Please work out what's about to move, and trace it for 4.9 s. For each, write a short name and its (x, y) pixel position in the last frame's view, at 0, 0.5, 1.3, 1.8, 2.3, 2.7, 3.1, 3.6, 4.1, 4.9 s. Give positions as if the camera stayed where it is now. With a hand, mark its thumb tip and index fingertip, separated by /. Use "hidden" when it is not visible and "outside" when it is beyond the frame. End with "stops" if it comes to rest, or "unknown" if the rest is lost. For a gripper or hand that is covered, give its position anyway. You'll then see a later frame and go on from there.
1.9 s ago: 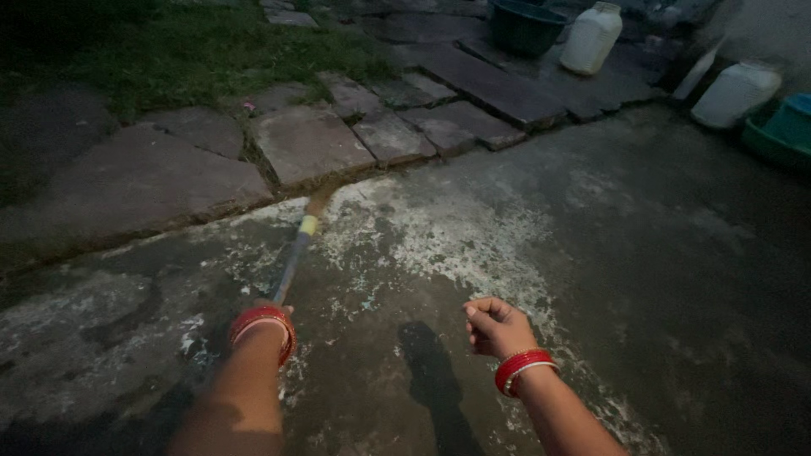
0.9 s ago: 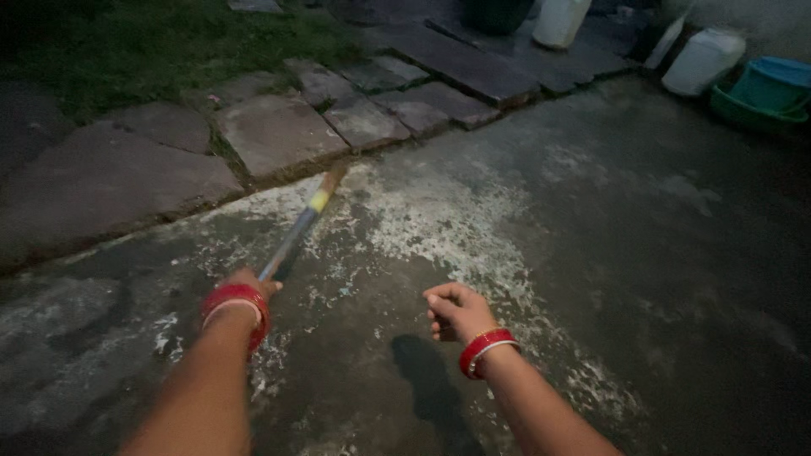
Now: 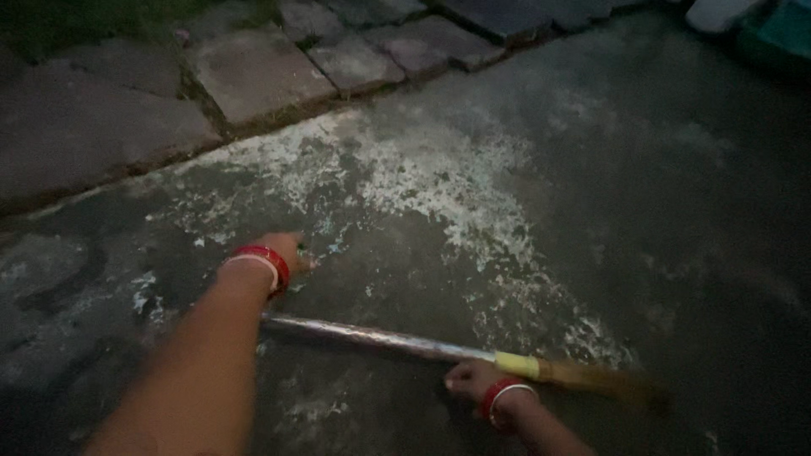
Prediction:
grass broom with silver handle and yellow band: (437, 350) (435, 306) (430, 339) (439, 327) (448, 323) (481, 315) (599, 310) (466, 285) (677, 372) (476, 235)
left hand: (309, 266)/(293, 245) (335, 299)/(327, 288) (326, 304)/(314, 289) (322, 309)/(316, 294) (339, 331)/(349, 306) (406, 340)/(390, 321) (519, 331)/(517, 330) (445, 265)/(440, 274) (452, 262)/(453, 270) (429, 243)/(436, 243)
right hand: (449, 384)/(447, 383) (453, 337)/(449, 332) (460, 303)/(468, 311) (456, 322)/(457, 308) (449, 346)/(446, 343) (453, 345)/(443, 354) (520, 315)/(508, 319) (417, 333)/(414, 348) (607, 329)/(608, 341) (433, 293)/(448, 278)

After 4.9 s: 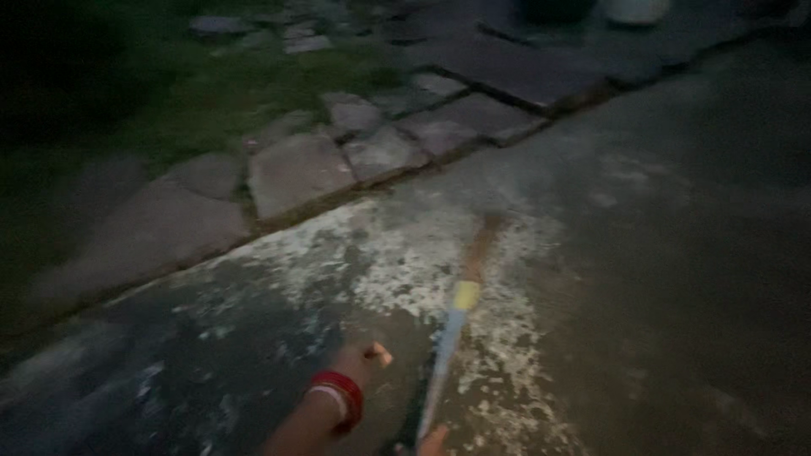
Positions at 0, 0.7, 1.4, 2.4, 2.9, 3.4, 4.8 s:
grass broom with silver handle and yellow band: (451, 336) (303, 356) (288, 380) outside (247, 390) outside outside
left hand: (369, 358)/(384, 355) (329, 438)/(341, 412) outside outside outside outside outside
right hand: (389, 411)/(420, 387) outside/(330, 434) outside outside outside outside outside

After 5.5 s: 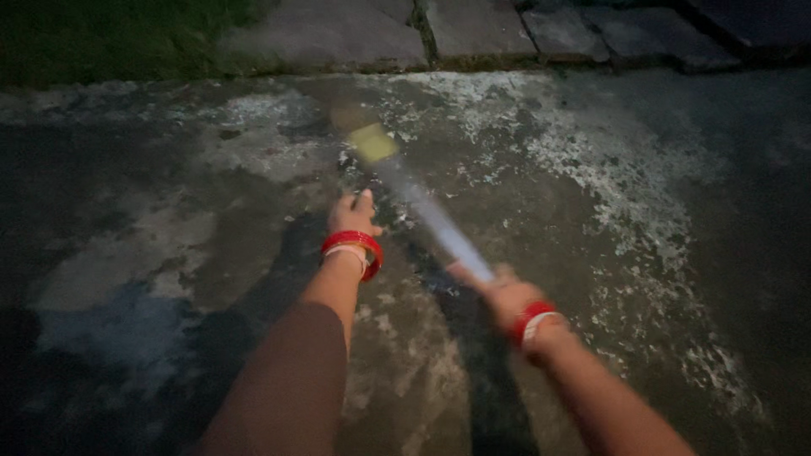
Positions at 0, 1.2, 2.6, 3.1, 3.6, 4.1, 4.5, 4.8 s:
grass broom with silver handle and yellow band: (411, 190) (512, 235) (372, 160) (561, 374) (485, 168) (541, 289) (538, 163) (592, 372)
left hand: (368, 193)/(362, 197) (417, 209)/(420, 220) (357, 230)/(332, 212) (473, 330)/(471, 325) (439, 243)/(440, 208) (466, 306)/(489, 296) (482, 251)/(490, 217) (502, 338)/(518, 345)
right hand: (482, 296)/(469, 268) (600, 317)/(618, 307) (474, 252)/(463, 225) (511, 235)/(502, 208) (538, 229)/(528, 205) (568, 211)/(558, 193) (586, 205)/(576, 192) (577, 207)/(567, 195)

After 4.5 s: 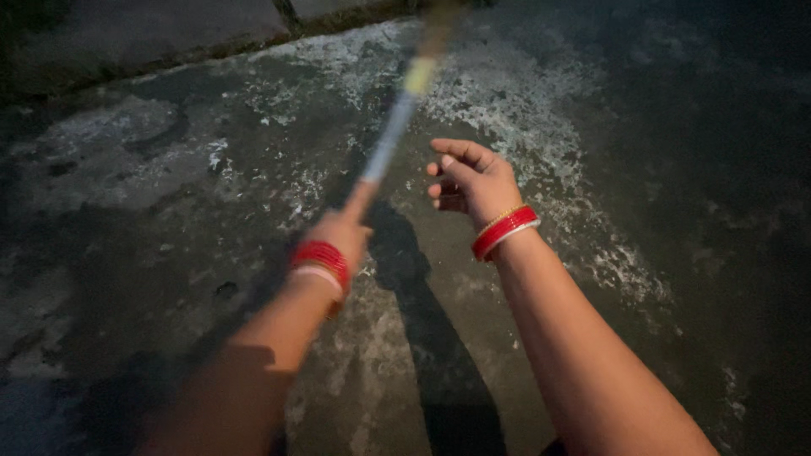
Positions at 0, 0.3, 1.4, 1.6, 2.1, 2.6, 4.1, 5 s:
grass broom with silver handle and yellow band: (395, 124) (497, 320) (390, 211) (262, 152) (605, 219) (441, 168) (430, 121) (337, 233)
left hand: (363, 231)/(364, 193) (408, 313)/(427, 315) (318, 275)/(342, 238) (278, 231)/(252, 193) (461, 281)/(464, 231) (361, 230)/(354, 220) (367, 256)/(346, 224) (352, 312)/(352, 272)
right hand: (445, 159)/(435, 147) (437, 163)/(427, 153) (437, 170)/(427, 161) (437, 181)/(428, 170) (550, 211)/(545, 218) (432, 239)/(436, 244) (435, 212)/(440, 197) (457, 263)/(441, 236)

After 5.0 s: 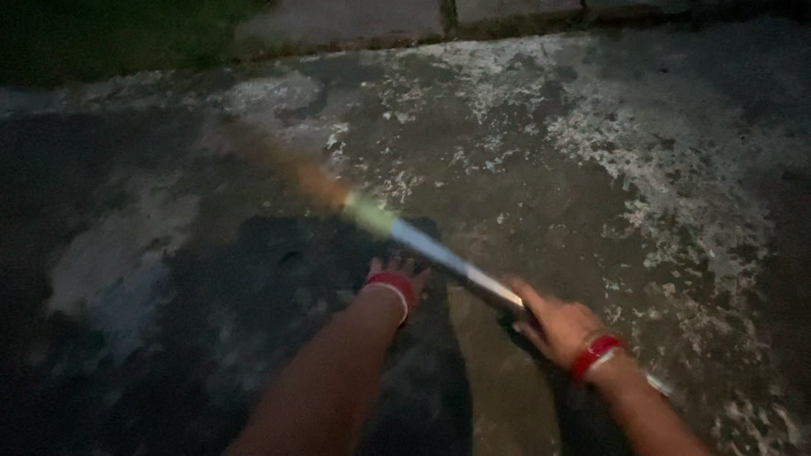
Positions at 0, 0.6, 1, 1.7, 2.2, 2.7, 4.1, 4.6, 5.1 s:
grass broom with silver handle and yellow band: (416, 241) (405, 350) (492, 207) (429, 151) (321, 188) (311, 251) (540, 229) (454, 220) (395, 151)
left hand: (401, 321)/(419, 281) (363, 227)/(369, 214) (266, 202)/(282, 196) (277, 149)/(295, 141) (292, 170)/(305, 165) (314, 226)/(314, 212) (444, 285)/(430, 275) (362, 265)/(378, 232) (359, 229)/(354, 213)
right hand: (528, 321)/(523, 284) (546, 355)/(545, 353) (554, 317)/(559, 293) (447, 253)/(452, 233) (378, 275)/(363, 247) (399, 333)/(380, 299) (503, 295)/(538, 257) (411, 263)/(419, 232) (348, 263)/(366, 212)

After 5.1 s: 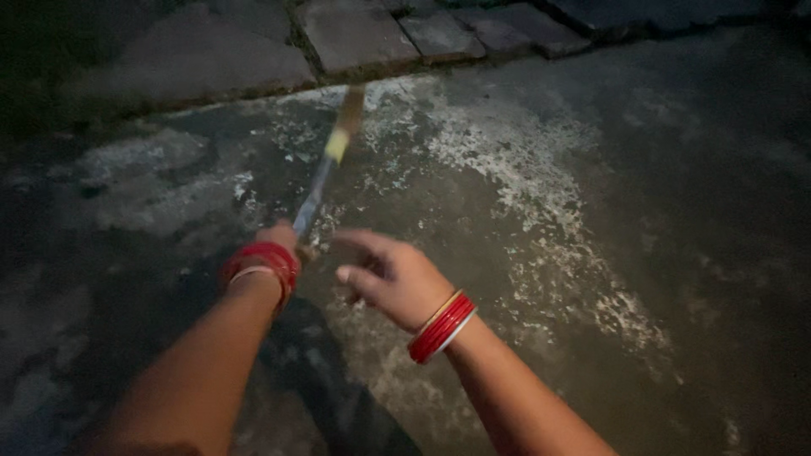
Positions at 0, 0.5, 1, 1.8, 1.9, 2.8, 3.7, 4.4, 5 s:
grass broom with silver handle and yellow band: (321, 181) (401, 235) (421, 226) (573, 223) (590, 261) (492, 227) (368, 252) (297, 270) (183, 163)
left hand: (306, 259)/(291, 248) (336, 297)/(339, 277) (375, 287)/(372, 256) (355, 191)/(345, 200) (364, 189)/(342, 189) (212, 163)/(203, 178) (297, 235)/(279, 235) (220, 323)/(258, 270) (150, 233)/(149, 237)
right hand: (341, 272)/(337, 228) (489, 201)/(475, 206) (482, 235)/(459, 245) (517, 269)/(520, 276) (520, 281)/(518, 287) (444, 270)/(472, 247) (306, 339)/(327, 300) (318, 281)/(312, 261) (393, 228)/(386, 217)

